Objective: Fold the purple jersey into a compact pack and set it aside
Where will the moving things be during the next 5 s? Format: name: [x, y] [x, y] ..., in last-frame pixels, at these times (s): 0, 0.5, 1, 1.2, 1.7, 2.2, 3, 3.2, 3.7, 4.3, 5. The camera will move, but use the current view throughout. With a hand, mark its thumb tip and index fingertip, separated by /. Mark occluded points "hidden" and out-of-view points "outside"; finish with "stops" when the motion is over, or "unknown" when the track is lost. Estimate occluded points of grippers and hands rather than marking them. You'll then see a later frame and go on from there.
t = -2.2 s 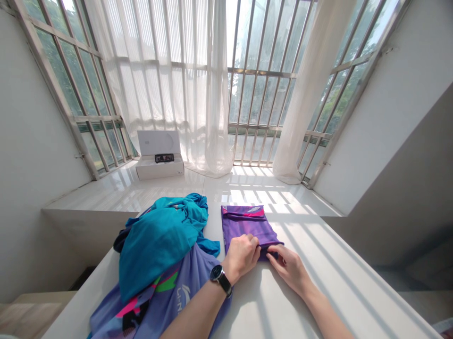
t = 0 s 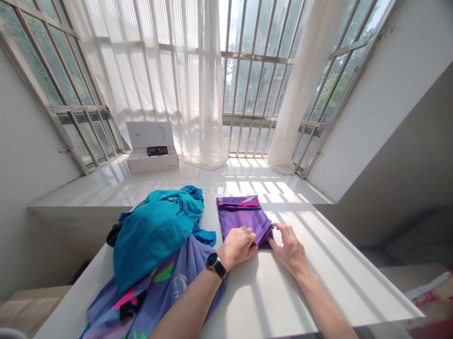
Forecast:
left hand: [256, 247]/[253, 245] [257, 247]/[253, 245] [257, 247]/[254, 244] [258, 246]/[255, 243] [256, 239]/[254, 240] [257, 238]/[254, 238] [259, 247]/[256, 244] stops
right hand: [273, 236]/[273, 225] [273, 238]/[269, 237] [275, 242]/[271, 242] [273, 236]/[277, 237] [266, 239]/[265, 240] [268, 239]/[268, 243] [269, 243]/[265, 241] [268, 241]/[262, 242] stops

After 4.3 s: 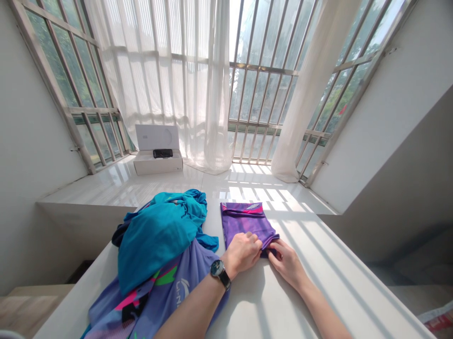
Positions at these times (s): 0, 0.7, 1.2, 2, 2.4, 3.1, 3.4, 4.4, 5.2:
purple jersey with pink accents: [247, 227] [247, 228] [247, 227] [247, 228] [248, 229] [249, 227] [249, 228] [258, 240] [259, 239]
left hand: [260, 250]/[258, 251] [260, 253]/[257, 253] [257, 250]/[255, 249] [257, 259]/[260, 256] [244, 256]/[247, 255] [240, 239]/[243, 240] [238, 252]/[241, 246] [233, 228]/[227, 234] [239, 231]/[243, 231]
right hand: [269, 250]/[265, 253] [270, 249]/[264, 251] [270, 251]/[270, 250] [272, 247]/[271, 253] [274, 251]/[274, 257] [266, 250]/[260, 247] [271, 245]/[268, 246] [273, 244]/[276, 252] [275, 246]/[270, 244]

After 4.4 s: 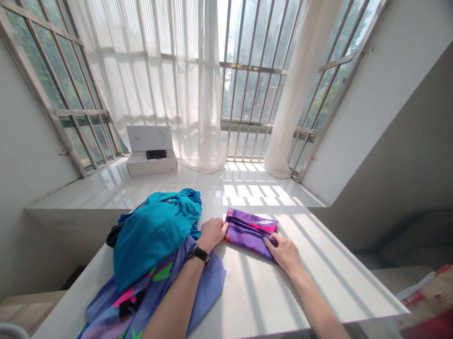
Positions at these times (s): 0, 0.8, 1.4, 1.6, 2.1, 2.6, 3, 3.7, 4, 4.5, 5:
left hand: [227, 224]/[222, 230] [233, 226]/[237, 226] [233, 230]/[233, 233] [233, 228]/[232, 230] [228, 226]/[230, 216] [230, 222]/[234, 224] [229, 226]/[234, 229] [232, 228]/[232, 230] [232, 227]/[232, 229] [242, 233]/[243, 235] [239, 230]/[238, 233]
right hand: [265, 237]/[268, 244] [267, 239]/[262, 237] [265, 237]/[265, 243] [266, 240]/[269, 247] [266, 240]/[267, 242] [266, 240]/[266, 243] [266, 240]/[266, 241] [269, 236]/[266, 237] [270, 236]/[267, 237] [269, 237]/[266, 239] [260, 242]/[260, 245]

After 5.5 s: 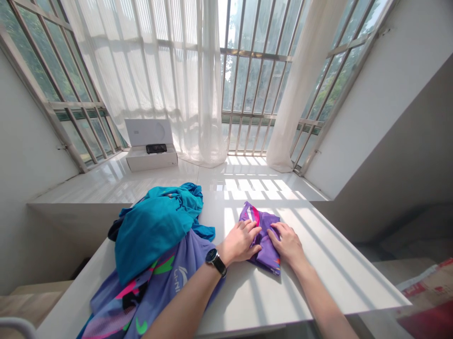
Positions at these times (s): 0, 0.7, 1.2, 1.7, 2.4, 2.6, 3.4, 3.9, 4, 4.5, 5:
purple jersey with pink accents: [262, 238] [257, 232] [257, 238] [256, 233] stops
left hand: [262, 247]/[262, 231] [259, 241]/[257, 224] [254, 239]/[246, 240] [249, 236]/[249, 232] [230, 217]/[231, 214] [234, 223]/[232, 216] [233, 222]/[234, 225] [236, 228]/[230, 227] [236, 229]/[231, 229] [233, 230]/[239, 227] [232, 230]/[239, 228]
right hand: [270, 230]/[271, 226] [256, 218]/[253, 219] [257, 217]/[259, 225] [266, 213]/[270, 222] [270, 219]/[274, 226] [270, 218]/[274, 223] [271, 220]/[276, 227] [256, 226]/[257, 229] [253, 229]/[254, 230] [251, 232]/[250, 227] [258, 230]/[264, 233]

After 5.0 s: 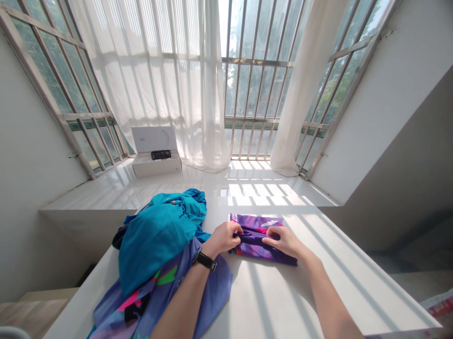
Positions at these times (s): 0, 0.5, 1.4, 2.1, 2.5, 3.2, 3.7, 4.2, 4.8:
left hand: [237, 238]/[243, 235] [235, 233]/[239, 234] [234, 231]/[232, 233] [234, 231]/[232, 232] [234, 230]/[231, 230] [233, 230]/[229, 232] [233, 231]/[229, 232] [234, 229]/[231, 228] [240, 231]/[241, 232]
right hand: [263, 238]/[269, 241] [271, 233]/[276, 239] [270, 234]/[277, 241] [272, 235]/[278, 241] [272, 234]/[278, 240] [273, 230]/[277, 238] [273, 231]/[280, 240] stops

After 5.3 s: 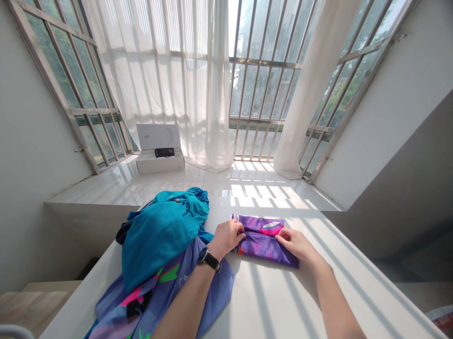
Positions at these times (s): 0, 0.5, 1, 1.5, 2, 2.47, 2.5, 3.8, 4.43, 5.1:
left hand: [245, 235]/[245, 234] [245, 230]/[242, 236] [245, 233]/[244, 234] [244, 230]/[241, 234] [244, 232]/[241, 234] [244, 231]/[241, 234] [244, 232]/[241, 235] [240, 227]/[239, 230] [242, 231]/[244, 229] [241, 231]/[243, 233]
right hand: [276, 236]/[283, 244] [276, 235]/[284, 243] [276, 235]/[284, 243] [277, 235]/[285, 243] [277, 236]/[284, 243] [276, 236]/[283, 243] [276, 236]/[283, 243] [269, 235]/[274, 240] stops

